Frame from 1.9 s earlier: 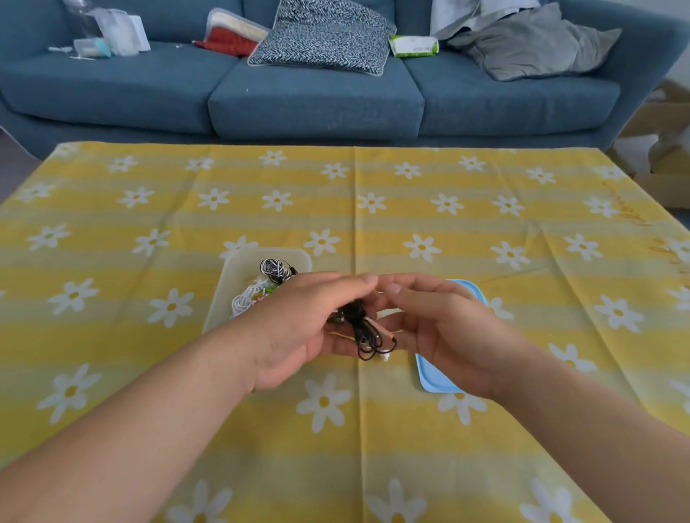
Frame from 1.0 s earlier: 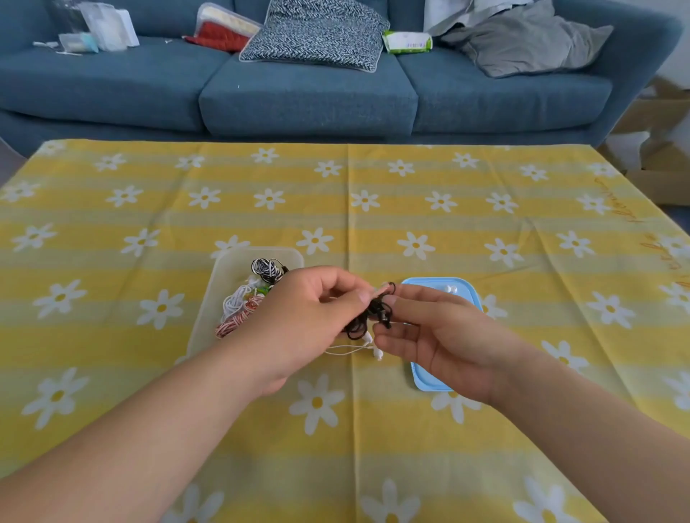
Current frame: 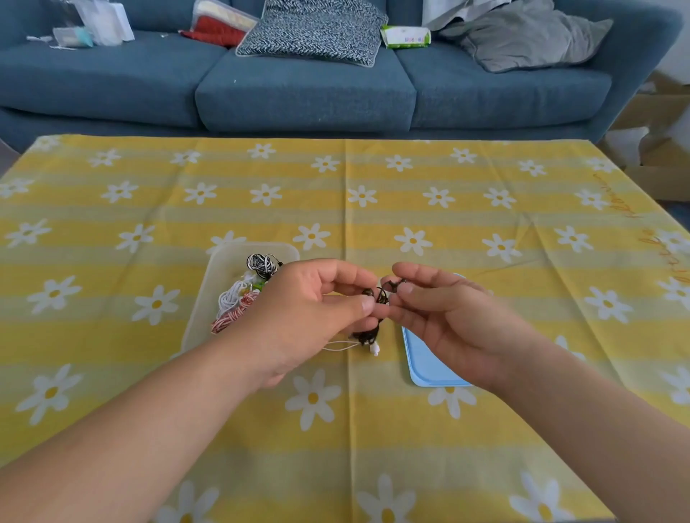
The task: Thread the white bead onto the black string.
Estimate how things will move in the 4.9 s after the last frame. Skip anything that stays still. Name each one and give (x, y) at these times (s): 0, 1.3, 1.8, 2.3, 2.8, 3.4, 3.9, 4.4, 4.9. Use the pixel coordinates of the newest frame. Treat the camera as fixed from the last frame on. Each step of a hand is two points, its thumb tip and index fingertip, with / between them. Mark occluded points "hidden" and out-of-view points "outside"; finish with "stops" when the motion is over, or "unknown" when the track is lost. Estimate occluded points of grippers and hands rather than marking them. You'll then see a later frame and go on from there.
left hand: (368, 306)/(373, 288) (372, 280)/(377, 273) (383, 294)/(382, 282) (367, 281)/(370, 267) (369, 280)/(372, 267) (369, 273)/(373, 259) (369, 275)/(375, 261) (370, 275)/(376, 263) (367, 277)/(370, 266)
right hand: (401, 294)/(391, 275) (386, 299)/(377, 298) (451, 290)/(436, 283) (423, 281)/(417, 285) (393, 282)/(384, 273) (389, 273)/(380, 273) (390, 274)/(381, 273) (386, 274)/(382, 284) (382, 277)/(372, 282)

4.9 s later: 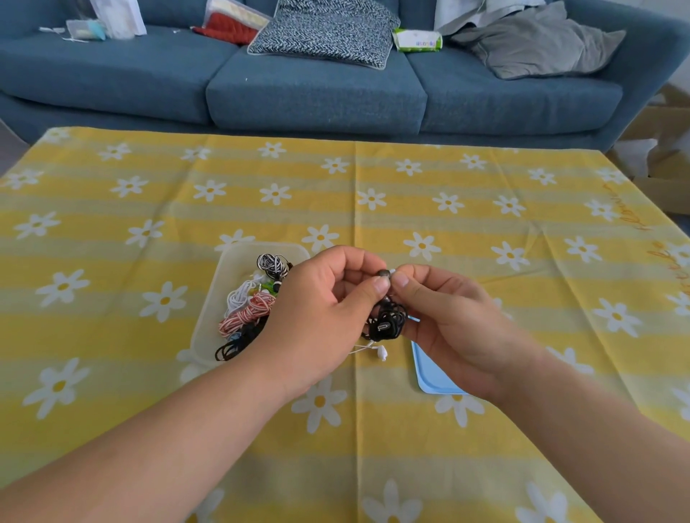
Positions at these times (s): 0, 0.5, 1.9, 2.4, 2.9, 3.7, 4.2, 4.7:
black corded earphones bundle: (386, 318) (385, 316) (385, 331) (376, 329) (380, 331) (370, 324) (367, 316) (372, 318)
white bead-like ear tip: (392, 272) (390, 272) (398, 288) (394, 291) (394, 290) (381, 295) hidden hidden
white bead-like ear tip: hidden hidden hidden hidden hidden (420, 294) (404, 290) (383, 285)
left hand: (380, 282)/(385, 271) (381, 281)/(385, 272) (387, 299)/(389, 288) (383, 298)/(394, 294) (384, 300)/(388, 293) (368, 299)/(372, 291) (361, 286)/(364, 275) (366, 283)/(380, 278)
right hand: (396, 282)/(386, 287) (399, 284)/(389, 282) (404, 296)/(399, 288) (403, 301)/(399, 282) (401, 298)/(398, 296) (463, 287)/(450, 280) (421, 288)/(414, 293) (386, 292)/(388, 291)

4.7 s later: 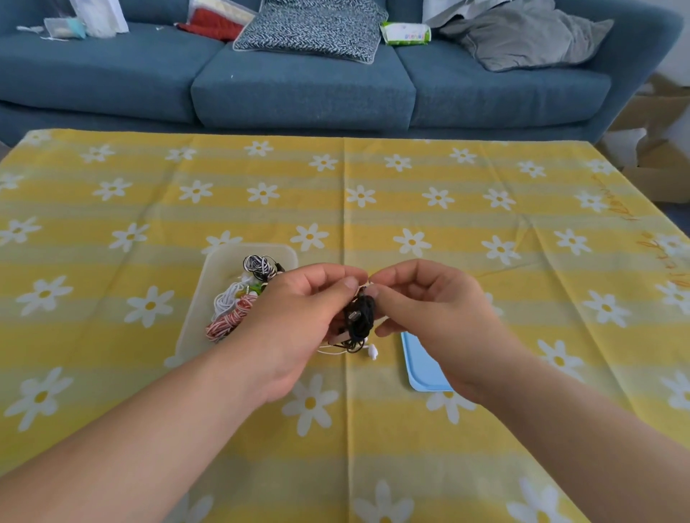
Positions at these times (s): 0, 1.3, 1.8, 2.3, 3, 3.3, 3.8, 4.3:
black corded earphones bundle: (359, 318) (378, 310) (377, 306) (364, 303) (359, 302) (351, 292) (363, 305) (373, 314)
white bead-like ear tip: (369, 285) (380, 282) (382, 277) (373, 277) (364, 272) (353, 264) (369, 276) hidden
left hand: (353, 283)/(367, 277) (366, 291)/(372, 277) (365, 285)/(368, 273) (357, 278)/(363, 266) (351, 274)/(354, 264) (344, 265)/(347, 257) (356, 277)/(357, 267) (367, 290)/(370, 279)
right hand: (373, 292)/(374, 291) (392, 294)/(377, 290) (392, 290)/(380, 285) (381, 290)/(363, 279) (375, 287)/(360, 279) (378, 269)/(353, 270) (382, 284)/(374, 280) (388, 289)/(382, 289)

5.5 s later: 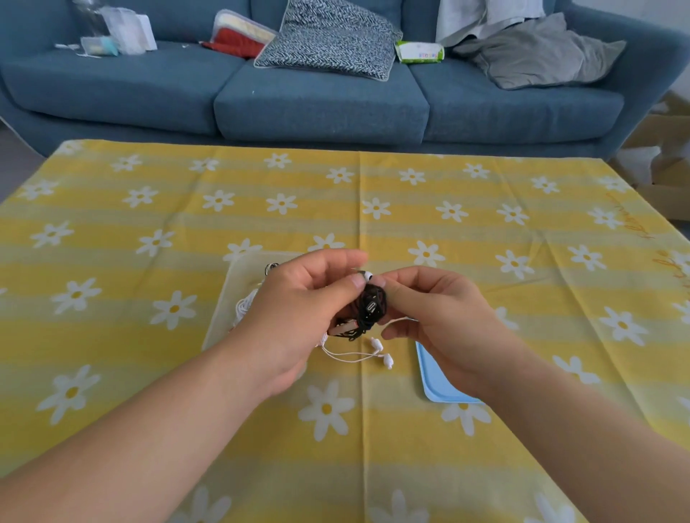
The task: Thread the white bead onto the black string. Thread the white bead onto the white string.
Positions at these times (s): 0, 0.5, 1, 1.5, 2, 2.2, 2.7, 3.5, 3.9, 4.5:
black corded earphones bundle: (367, 308) (262, 275) (269, 281) (254, 294) stops
white corded earphones bundle: (354, 353) (354, 353) (354, 353) (354, 353) (318, 307) (318, 303) (372, 327) (347, 371) stops
white bead-like ear tip: hidden (457, 300) (457, 300) (457, 300) (457, 300) (457, 300) hidden hidden (423, 279) (382, 270)
left hand: (360, 281)/(367, 259) (248, 245)/(248, 235) (245, 278)/(252, 276) (333, 305)/(341, 305) (357, 350)/(384, 342) (373, 329)/(399, 308) (388, 318)/(405, 306) (408, 323)/(404, 303) (386, 283)/(403, 294) (358, 267)/(378, 269)
right hand: (376, 285)/(373, 295) (292, 263)/(294, 282) (313, 268)/(303, 261) (388, 279)/(377, 275) (440, 352)/(427, 361) (484, 311)/(472, 313) (467, 298)/(456, 302) (440, 283)/(447, 267) (424, 288)/(422, 280) (378, 283)/(378, 276)

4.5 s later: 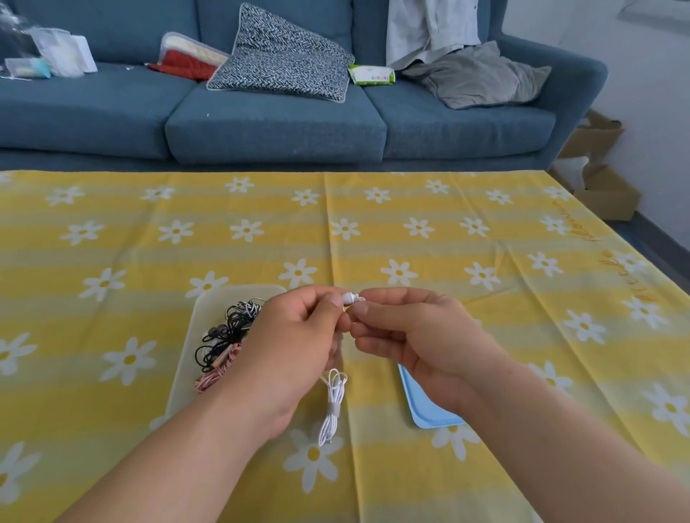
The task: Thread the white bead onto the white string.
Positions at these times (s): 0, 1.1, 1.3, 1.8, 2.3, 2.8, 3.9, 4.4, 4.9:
white corded earphones bundle: (333, 403) (335, 407) (336, 406) (334, 408) (321, 412) stops
white bead-like ear tip: (361, 299) (359, 296) (355, 295) (345, 289) (333, 282) (326, 282) hidden hidden (324, 309)
left hand: (336, 297)/(357, 298) (339, 294)/(360, 297) (335, 294)/(357, 295) (345, 287)/(344, 303) (337, 273)/(367, 287) (326, 275)/(352, 282) (360, 326)/(363, 322) (353, 318)/(353, 311) (359, 305)/(356, 298)
right hand: (358, 313)/(357, 305) (364, 314)/(359, 300) (365, 316)/(360, 301) (381, 335)/(349, 307) (354, 367)/(326, 348) (366, 322)/(350, 309) (437, 314)/(436, 304) (390, 306)/(392, 295) (377, 305)/(363, 299)

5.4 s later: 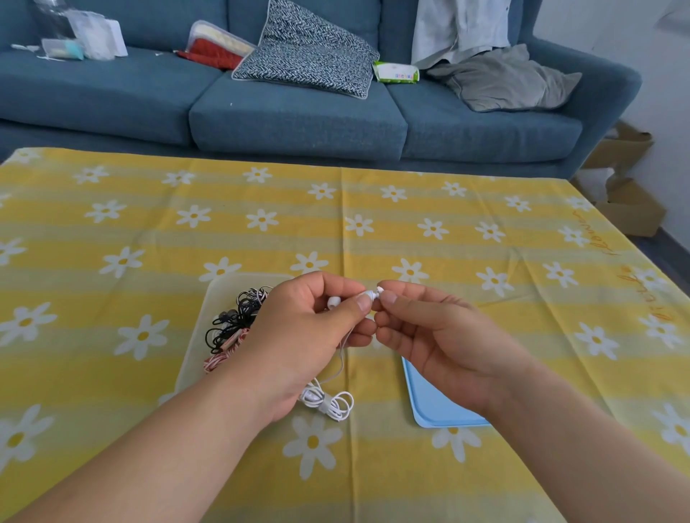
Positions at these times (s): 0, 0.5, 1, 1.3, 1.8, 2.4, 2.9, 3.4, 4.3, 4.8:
white bead-like ear tip: (333, 302) (331, 302) (327, 301) (330, 303) (333, 304) (332, 303) (333, 304) (332, 304) (320, 299) hidden
white bead-like ear tip: (379, 290) (377, 293) (368, 290) (372, 290) (378, 292) (375, 293) (377, 293) (376, 295) (358, 288) hidden
left hand: (366, 301)/(364, 295) (364, 300)/(364, 294) (360, 295)/(360, 291) (364, 297)/(364, 292) (365, 299)/(365, 295) (364, 300)/(364, 295) (365, 301)/(365, 295) (364, 300)/(366, 297) (353, 294)/(352, 287) (350, 296)/(354, 296)
right hand: (385, 304)/(374, 292) (386, 308)/(371, 296) (379, 309)/(368, 298) (381, 304)/(369, 296) (382, 309)/(375, 297) (380, 305)/(373, 299) (376, 304)/(383, 304) (376, 303)/(379, 304) (382, 314)/(365, 291) (381, 324)/(356, 304)

